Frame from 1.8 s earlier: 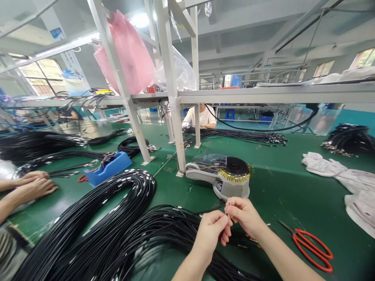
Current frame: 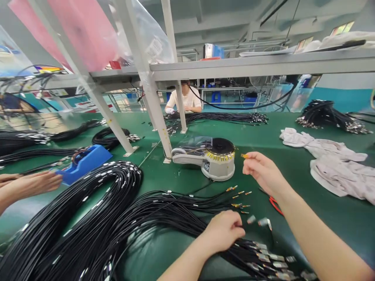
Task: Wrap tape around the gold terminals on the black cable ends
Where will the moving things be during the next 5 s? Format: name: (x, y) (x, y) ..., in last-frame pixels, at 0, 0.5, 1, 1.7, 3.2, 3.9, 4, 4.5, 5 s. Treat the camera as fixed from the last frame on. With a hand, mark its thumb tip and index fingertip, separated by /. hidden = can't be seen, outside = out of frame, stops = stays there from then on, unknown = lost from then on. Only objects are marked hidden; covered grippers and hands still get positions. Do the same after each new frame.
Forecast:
black cable with gold terminal: hidden (228, 199) (217, 192) (215, 193) (212, 186) (212, 185) (212, 186) (208, 187) (204, 185)
piece of yellow tape: (244, 156) (228, 175) (217, 170) (220, 171) (212, 182) (213, 183) (213, 184) (209, 190) (205, 187)
left hand: (244, 229)/(242, 231) (232, 203)/(230, 203) (217, 189)/(221, 200) (214, 196)/(212, 206) (214, 189)/(214, 184) (215, 189)/(214, 184) (215, 189)/(215, 185) (205, 184)/(204, 193) (207, 187)/(203, 190)
right hand: (247, 160)/(247, 157) (231, 185)/(231, 177) (216, 182)/(217, 170) (216, 184)/(220, 171) (214, 183)/(218, 191) (212, 184)/(216, 188) (212, 184)/(217, 188) (210, 185)/(211, 195) (216, 180)/(212, 177)

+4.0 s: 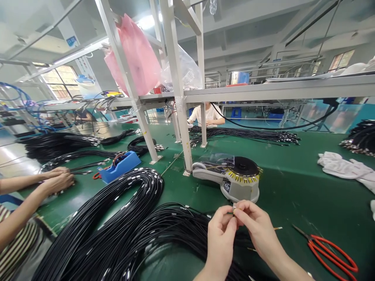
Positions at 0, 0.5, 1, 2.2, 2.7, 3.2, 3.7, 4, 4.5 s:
black cable with gold terminal: (234, 211) (229, 211) (224, 208) (237, 219) (241, 221) (247, 221) stops
black cable with gold terminal: hidden hidden hidden hidden hidden hidden hidden (251, 227) (228, 225)
piece of yellow tape: (234, 208) (230, 215) (226, 210) (238, 217) (249, 217) (255, 218) stops
left hand: (239, 216)/(238, 211) (228, 208)/(226, 218) (230, 211)/(225, 214) (239, 218)/(242, 232) (236, 227)/(242, 233) (266, 271)/(269, 278) (269, 274)/(279, 279) (251, 228)/(257, 232) (225, 203)/(228, 206)
right hand: (235, 209)/(239, 214) (232, 210)/(234, 223) (239, 205)/(234, 200) (238, 214)/(233, 213) (258, 205)/(260, 211) (275, 200)/(269, 197) (272, 198)/(266, 200) (272, 183)/(270, 185) (258, 165)/(262, 170)

